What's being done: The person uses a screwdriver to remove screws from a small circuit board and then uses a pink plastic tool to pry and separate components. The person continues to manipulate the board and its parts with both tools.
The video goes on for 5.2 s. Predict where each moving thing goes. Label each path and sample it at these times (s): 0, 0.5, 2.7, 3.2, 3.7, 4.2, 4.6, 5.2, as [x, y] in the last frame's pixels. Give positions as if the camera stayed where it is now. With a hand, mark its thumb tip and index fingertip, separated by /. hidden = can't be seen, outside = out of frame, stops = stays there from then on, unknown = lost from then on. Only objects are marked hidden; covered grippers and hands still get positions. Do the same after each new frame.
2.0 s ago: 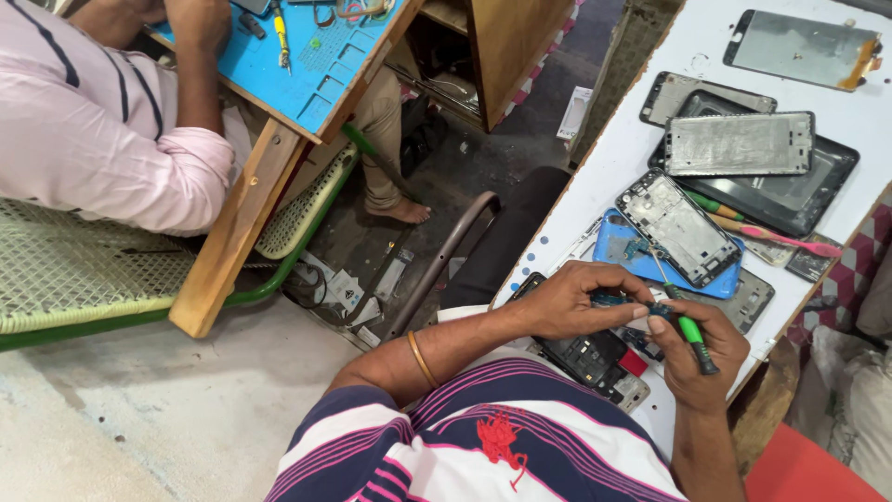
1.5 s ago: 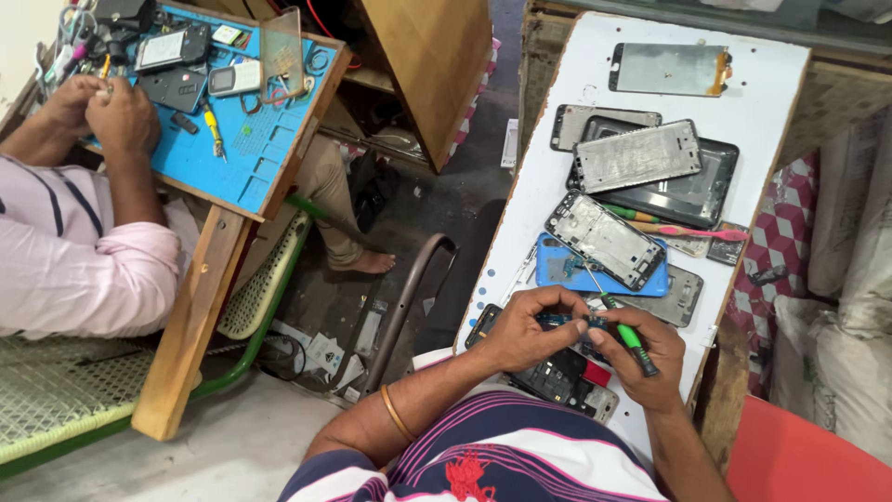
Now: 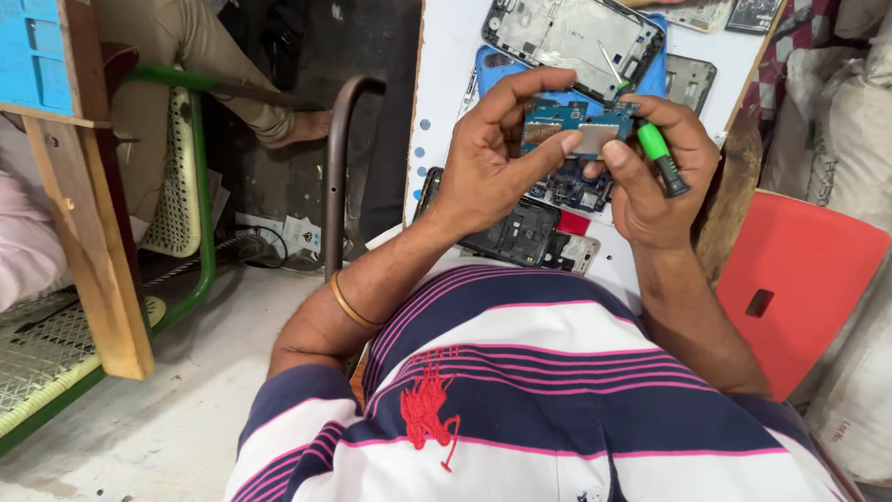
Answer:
small blue circuit board: [576, 131] [570, 143] [547, 133] [552, 115] [563, 123] [562, 132] [556, 121] [540, 102]
green and black screwdriver: [647, 132] [646, 137] [614, 132] [622, 123] [628, 132] [628, 141] [621, 145] [618, 152]
right hand: [617, 146]/[627, 106] [615, 148]/[625, 129] [581, 146]/[588, 127] [592, 136]/[602, 115] [593, 144]/[601, 125] [593, 151]/[599, 135] [579, 159]/[590, 132] [582, 168]/[598, 120]

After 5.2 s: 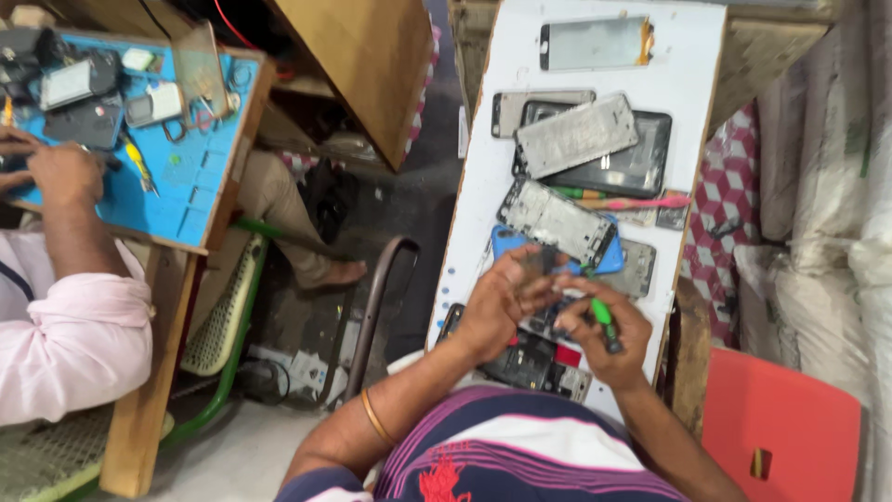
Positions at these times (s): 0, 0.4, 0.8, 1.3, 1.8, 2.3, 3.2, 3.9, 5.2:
small blue circuit board: [539, 268] [499, 235] [515, 239] [533, 253] [546, 263] [550, 272] [532, 262] [529, 260] [515, 247]
green and black screwdriver: [598, 305] [613, 310] [607, 313] [608, 312] [585, 322] [591, 325] [596, 324] [597, 318] [577, 329]
left hand: [511, 261]/[542, 247] [458, 228]/[530, 226] [474, 233]/[546, 227] [492, 245]/[565, 247] [504, 255]/[575, 254] [508, 264]/[550, 256] [490, 251]/[562, 250] [485, 250]/[557, 247] [469, 242]/[544, 232]
right hand: [573, 316]/[581, 282] [609, 318]/[597, 285] [613, 328]/[603, 284] [597, 323]/[596, 286] [572, 327]/[574, 298] [576, 329]/[576, 299] [584, 324]/[581, 299] [583, 318]/[581, 291] [565, 330]/[566, 301]

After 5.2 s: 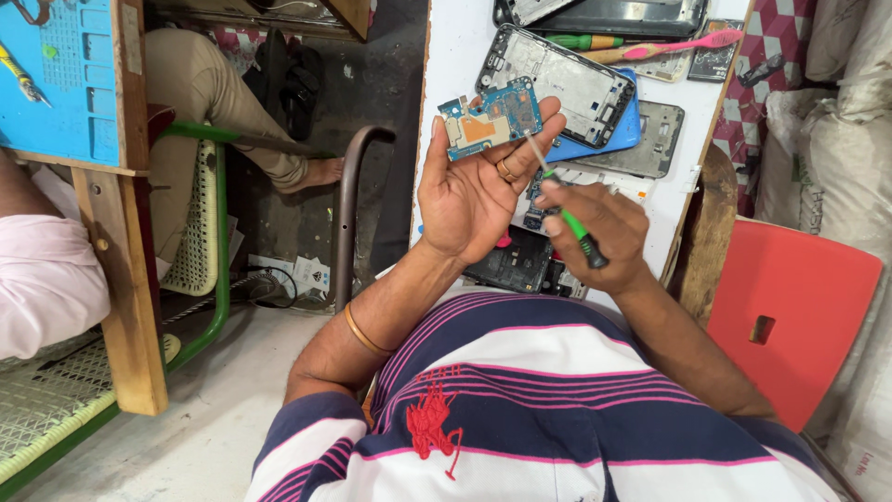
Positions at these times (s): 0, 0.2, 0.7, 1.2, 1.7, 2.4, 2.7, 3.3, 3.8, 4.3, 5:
small blue circuit board: [489, 119] [493, 119] [519, 125] [519, 130] [528, 132] [535, 142] [555, 158] [539, 141] [519, 127] [520, 147] [482, 117]
green and black screwdriver: [564, 212] [573, 203] [556, 228] [557, 231] [557, 234] [579, 221] [581, 216] [583, 210] [582, 190] [585, 184] [573, 171]
left hand: [432, 118]/[524, 95] [436, 117]/[528, 95] [455, 123]/[521, 92] [459, 130]/[519, 84] [477, 135]/[521, 100] [479, 134]/[538, 102] [504, 145]/[563, 120] [488, 132]/[548, 98] [460, 123]/[534, 86] [487, 170]/[541, 94] [441, 145]/[504, 70]
right hand: [551, 214]/[551, 181] [555, 210]/[555, 178] [541, 233]/[539, 203] [542, 236]/[537, 209] [549, 239]/[539, 214] [572, 229]/[567, 201] [566, 223]/[569, 191] [573, 209]/[570, 181] [567, 194]/[570, 163] [563, 192]/[563, 158] [563, 179]/[556, 151]

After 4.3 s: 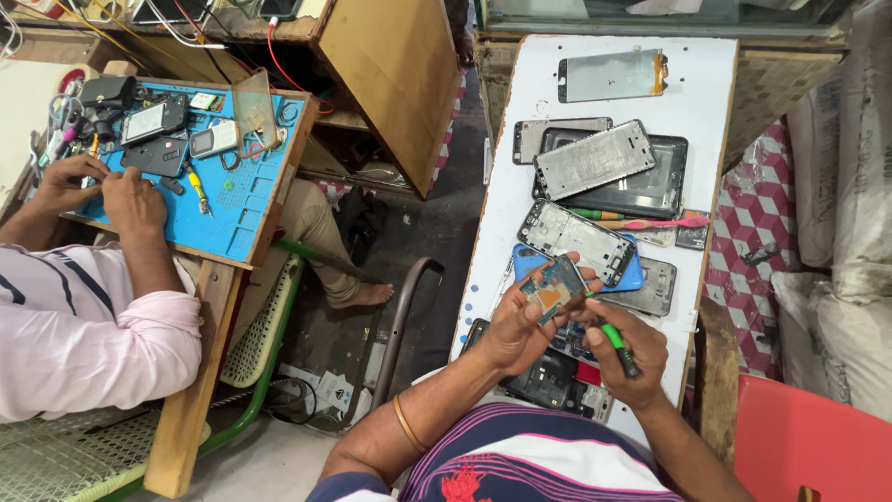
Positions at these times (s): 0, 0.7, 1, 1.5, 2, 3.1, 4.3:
small blue circuit board: [553, 289] [525, 264] [496, 243] [445, 229] [362, 78] [414, 279] [563, 294]
left hand: [528, 301]/[570, 254] [495, 280]/[542, 235] [469, 258]/[504, 214] [422, 238]/[447, 203] [338, 89]/[372, 50] [378, 279]/[424, 210] [575, 321]/[566, 261]

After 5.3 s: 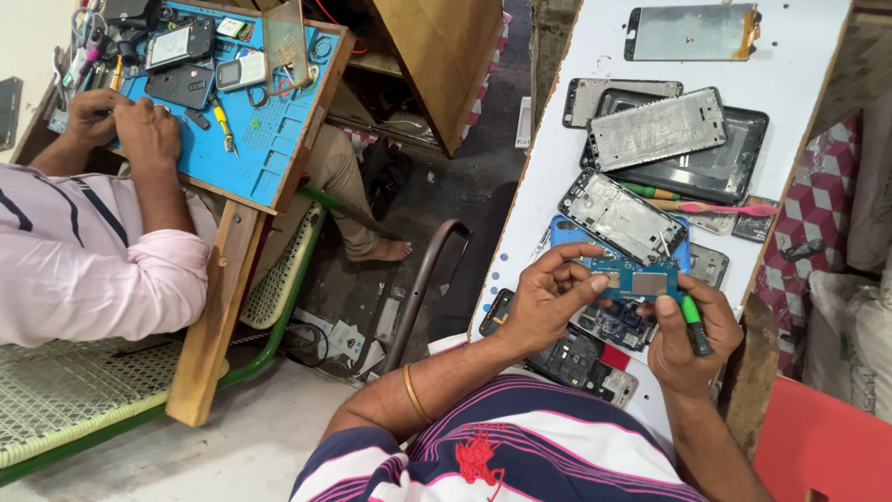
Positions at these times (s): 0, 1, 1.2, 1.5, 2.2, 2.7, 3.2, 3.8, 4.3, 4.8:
small blue circuit board: [630, 280] [628, 284] [624, 280] [624, 286] [626, 291] [632, 287] [627, 287] [621, 294] [611, 308] [593, 289]
green and black screwdriver: [686, 303] [699, 298] [688, 302] [679, 291] [671, 301] [673, 304] [665, 305] [655, 306] [652, 316] [645, 316]
left hand: [598, 284]/[602, 254] [612, 313]/[606, 257] [609, 313]/[598, 260] [610, 314]/[597, 264] [612, 308]/[618, 258] [617, 300]/[625, 259] [611, 299]/[623, 254] [582, 301]/[618, 256] [617, 360]/[630, 281] [616, 304]/[616, 296]
right hand: [664, 300]/[674, 280] [676, 302]/[683, 283] [670, 299]/[673, 280] [670, 316]/[669, 266] [656, 330]/[657, 276] [662, 330]/[659, 280] [629, 327]/[653, 285] [626, 329]/[647, 281] [622, 343]/[641, 293] [609, 320]/[632, 288]

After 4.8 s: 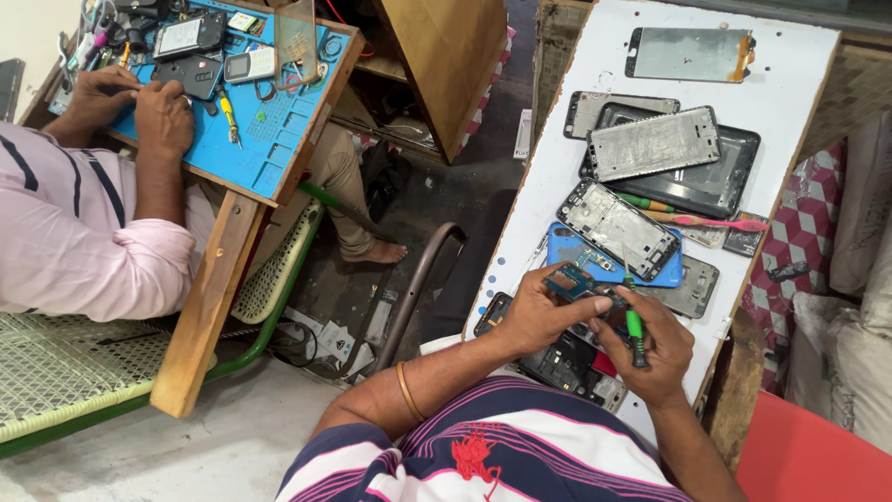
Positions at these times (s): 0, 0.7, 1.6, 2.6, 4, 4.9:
small blue circuit board: [583, 290] [579, 294] [578, 297] [592, 305] [610, 307] [600, 302]
green and black screwdriver: [631, 318] [628, 324] [631, 326] [641, 319] [659, 321] [648, 320]
left hand: [605, 305]/[605, 297] [599, 306]/[603, 302] [604, 314]/[601, 304] [612, 329]/[611, 311] [609, 321]/[613, 308] [605, 313]/[612, 298]
right hand: [597, 321]/[620, 291] [606, 322]/[613, 309] [613, 321]/[615, 311] [626, 316]/[624, 307] [645, 321]/[643, 309] [631, 320]/[632, 312]

